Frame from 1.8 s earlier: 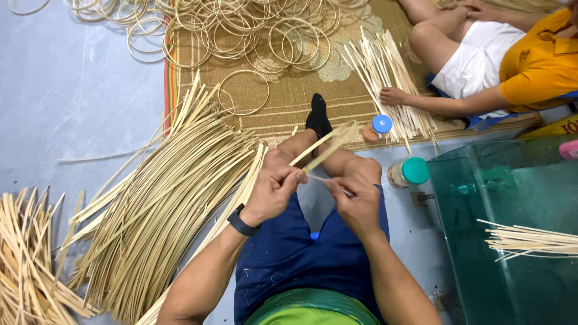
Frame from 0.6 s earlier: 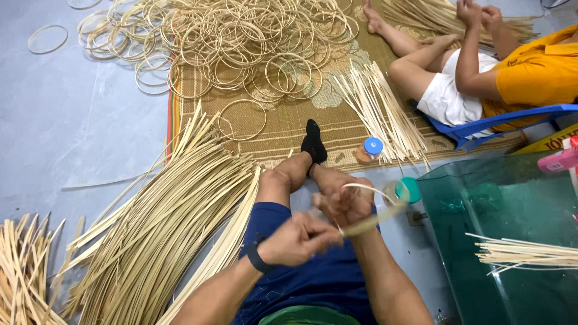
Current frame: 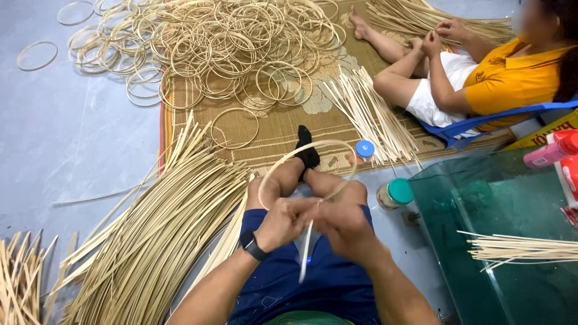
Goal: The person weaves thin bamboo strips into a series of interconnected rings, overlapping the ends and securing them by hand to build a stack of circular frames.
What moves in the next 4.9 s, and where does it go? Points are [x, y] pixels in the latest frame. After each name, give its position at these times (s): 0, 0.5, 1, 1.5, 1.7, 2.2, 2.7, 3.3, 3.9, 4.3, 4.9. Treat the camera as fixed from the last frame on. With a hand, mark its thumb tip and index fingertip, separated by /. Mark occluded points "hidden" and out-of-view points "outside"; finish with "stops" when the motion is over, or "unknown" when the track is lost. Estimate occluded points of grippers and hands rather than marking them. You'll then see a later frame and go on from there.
bamboo ring: [307, 176] [332, 204] [324, 170] [288, 172] [302, 157] [309, 158] [267, 209] [270, 250] [296, 174] [330, 203] [337, 202]
thin pale binding strip: [307, 246] [312, 178] [311, 203] [302, 197] [290, 185] [293, 171] [285, 187] [277, 193] [251, 160] [309, 177] [297, 196]
left hand: [311, 210]/[309, 213] [322, 237]/[330, 234] [293, 190]/[301, 196] [302, 200]/[308, 193] [289, 186]/[288, 175] [267, 190]/[269, 182] [281, 198]/[287, 203] [283, 200]/[284, 213] [251, 164]/[250, 158] [304, 193]/[309, 183] [306, 193]/[298, 189]
right hand: [313, 221]/[312, 216] [310, 201]/[304, 206] [319, 211]/[317, 210] [307, 207]/[304, 195] [297, 195]/[295, 191] [276, 185]/[268, 188] [285, 203]/[283, 200] [290, 203]/[294, 201] [395, 185]/[382, 183] [311, 190]/[311, 210] [307, 206]/[301, 208]

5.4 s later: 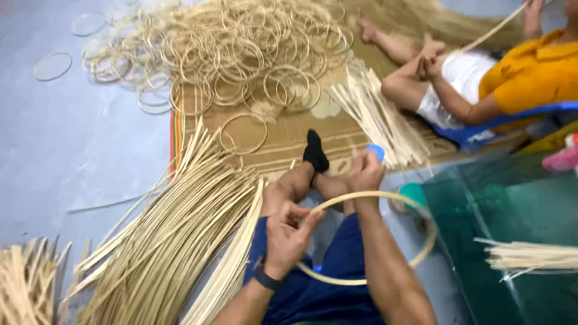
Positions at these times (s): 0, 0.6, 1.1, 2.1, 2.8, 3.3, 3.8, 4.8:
bamboo ring: [363, 238] [339, 254] [330, 267] [334, 254] [329, 238] [329, 230] [317, 226] [313, 224]
thin pale binding strip: [355, 153] [313, 220] [299, 226] [334, 206] hidden hidden hidden hidden
left hand: [314, 207]/[306, 209] [304, 193]/[304, 209] [297, 191]/[301, 226] [301, 199]/[297, 216] [286, 194]/[285, 216] [274, 200]/[281, 219] [262, 199]/[268, 215] [259, 200]/[265, 214]
right hand: [354, 152]/[355, 156] [309, 216]/[317, 198] [301, 222]/[308, 215] [323, 203]/[343, 202] [355, 189]/[355, 188] [370, 187]/[374, 210] [375, 197]/[360, 207] [363, 210]/[354, 213]

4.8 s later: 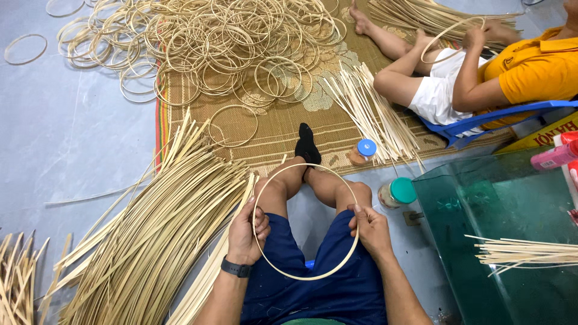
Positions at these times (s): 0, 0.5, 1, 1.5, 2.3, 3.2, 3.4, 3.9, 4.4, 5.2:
bamboo ring: [306, 221] [312, 250] [318, 257] [322, 236] [306, 164] hidden hidden hidden hidden hidden
flat bamboo strip for a ring: hidden hidden hidden hidden hidden hidden hidden [250, 174] [365, 214] [304, 246]
thin pale binding strip: hidden [384, 209] [390, 203] [396, 197] hidden hidden hidden hidden hidden [370, 222]
left hand: [250, 198]/[256, 213] [265, 205]/[263, 226] [281, 209]/[280, 229] [266, 199]/[267, 214] [240, 156]/[246, 173] [183, 236]/[166, 218] [178, 234]/[169, 224] [201, 214]/[205, 214] [181, 247]/[183, 250] [268, 190]/[255, 196]
right hand: [356, 206]/[347, 210] [366, 204]/[349, 214] [356, 204]/[347, 222] [370, 194]/[358, 212] [374, 145]/[357, 155] [319, 199]/[318, 198] [350, 209]/[353, 205] [340, 188]/[342, 184] [496, 194]/[528, 195] [365, 208]/[340, 193]

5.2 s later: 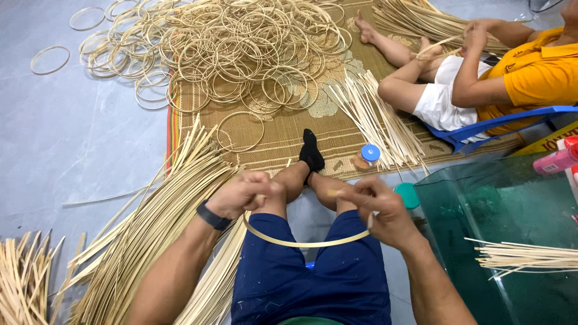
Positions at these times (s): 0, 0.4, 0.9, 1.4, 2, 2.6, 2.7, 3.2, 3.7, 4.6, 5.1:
flat bamboo strip for a ring: [307, 242] [306, 240] [303, 230] [323, 207] [332, 199] [364, 177] [364, 179] [373, 189] [342, 184] [322, 167] [320, 172]
thin pale binding strip: [371, 219] [355, 229] [360, 225] [365, 221] [357, 214] [350, 208] [349, 209] [340, 201] hidden hidden [327, 200]
left hand: [274, 187]/[261, 193] [288, 180]/[288, 185] [312, 209]/[311, 217] [313, 203]/[314, 206] [315, 202]/[316, 206] [334, 202]/[341, 206] [333, 203]/[340, 206] [339, 210]/[344, 213] [338, 209]/[344, 203] [322, 204]/[327, 199] [321, 204]/[326, 193]
right hand: [367, 207]/[342, 191] [356, 215]/[326, 203] [323, 220]/[308, 218] [334, 208]/[343, 194] [338, 209]/[352, 189] [352, 208]/[356, 212] [351, 209]/[356, 214] [342, 191]/[343, 191] [341, 201]/[341, 195] [337, 209]/[336, 196] [331, 215]/[337, 214]

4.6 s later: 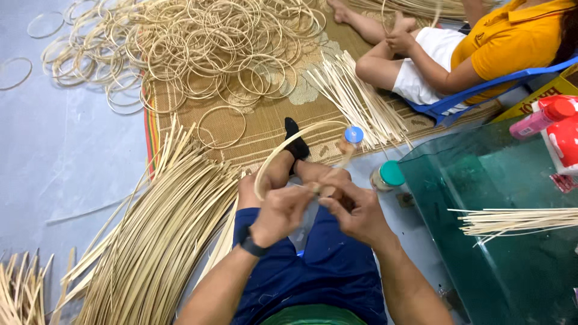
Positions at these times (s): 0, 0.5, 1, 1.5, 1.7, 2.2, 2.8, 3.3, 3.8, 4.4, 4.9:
flat bamboo strip for a ring: [305, 161] [304, 166] [340, 184] [340, 184] [340, 184] [314, 260] [315, 262] [326, 264] [301, 217] [297, 165] [314, 154]
thin pale binding strip: hidden [314, 194] [315, 193] [299, 189] [292, 187] [300, 196] [305, 197] hidden hidden [317, 176] [313, 190]
left hand: [309, 198]/[314, 192] [307, 199]/[312, 186] [307, 194]/[310, 181] [299, 195]/[299, 183] [293, 191]/[291, 180] [298, 199]/[298, 193] [299, 203]/[300, 202] [300, 202]/[306, 200] [291, 179]/[294, 174] [313, 187]/[314, 175] [309, 190]/[315, 189]
right hand: [324, 202]/[322, 189] [318, 208]/[325, 206] [331, 196]/[326, 214] [305, 190]/[286, 183] [300, 184]/[288, 185] [301, 186]/[297, 182] [310, 206]/[305, 197] [307, 202]/[307, 199] [353, 164]/[327, 185] [321, 185]/[316, 190] [319, 194]/[327, 189]

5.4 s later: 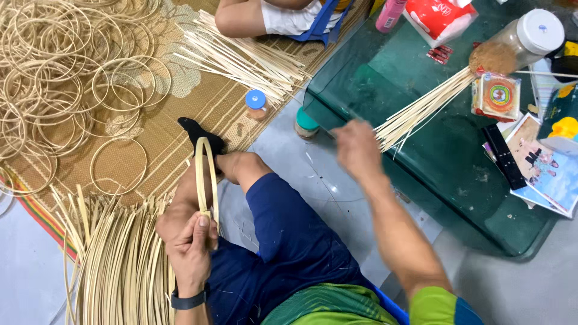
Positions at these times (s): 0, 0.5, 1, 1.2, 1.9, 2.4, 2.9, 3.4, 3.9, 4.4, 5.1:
flat bamboo strip for a ring: [206, 183] [220, 169] [224, 179] [228, 179] [201, 213] [224, 196] [183, 193] [135, 176] [159, 186] [172, 190] [188, 207]
thin pale binding strip: hidden [333, 148] [315, 183] [320, 180] [284, 173] [74, 175] [170, 173] [208, 220] [180, 224] [192, 218] [227, 264]
left hand: [204, 220]/[209, 213] [213, 214]/[223, 208] [222, 220]/[226, 211] [228, 218]/[233, 213] [222, 227]/[224, 218] [195, 224]/[210, 224] [180, 247]/[193, 236] [140, 230]/[148, 218] [164, 226]/[174, 220] [171, 232]/[182, 226] [200, 223]/[208, 231]
right hand: [339, 140]/[332, 131] [257, 199]/[252, 194] [232, 214]/[233, 213] [240, 214]/[240, 210] [209, 217]/[207, 208] [228, 225]/[233, 232] [188, 195]/[189, 193] [233, 202]/[231, 203] [192, 219]/[190, 224] [210, 219]/[215, 226] [185, 230]/[175, 207]

